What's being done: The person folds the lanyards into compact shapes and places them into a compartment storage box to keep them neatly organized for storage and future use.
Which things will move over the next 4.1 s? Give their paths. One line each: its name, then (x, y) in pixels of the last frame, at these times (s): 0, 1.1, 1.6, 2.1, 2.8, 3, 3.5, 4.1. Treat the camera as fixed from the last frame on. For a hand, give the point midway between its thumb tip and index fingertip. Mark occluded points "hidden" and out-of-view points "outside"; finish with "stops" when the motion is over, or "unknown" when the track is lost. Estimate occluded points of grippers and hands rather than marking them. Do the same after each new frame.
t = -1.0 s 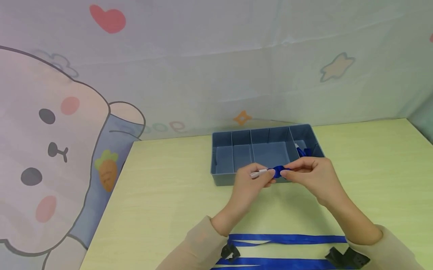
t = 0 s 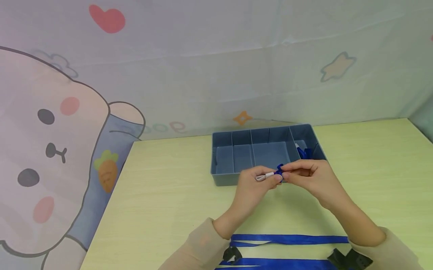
blue lanyard with white clip: (278, 172) (279, 177) (282, 180) (281, 179) (279, 179) (279, 180) (278, 180) (277, 175)
right hand: (277, 171) (277, 178) (273, 181) (271, 180) (276, 176) (275, 178) (274, 178) (273, 173)

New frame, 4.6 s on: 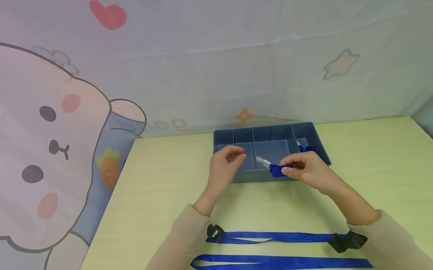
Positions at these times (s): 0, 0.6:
left hand: (242, 152) (213, 151)

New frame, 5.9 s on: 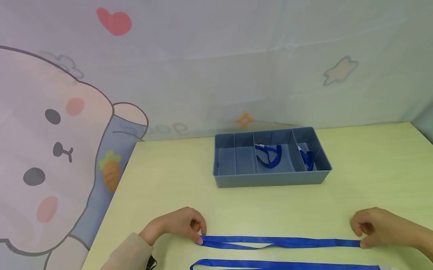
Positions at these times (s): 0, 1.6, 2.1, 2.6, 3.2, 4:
blue lanyard with white clip: (286, 242) (286, 226) (286, 205) (286, 200) (284, 192) (289, 178)
left hand: (203, 232) (204, 215) (200, 202) (198, 199) (196, 192) (203, 174)
right hand: (349, 233) (355, 224) (357, 200) (359, 195) (357, 185) (360, 161)

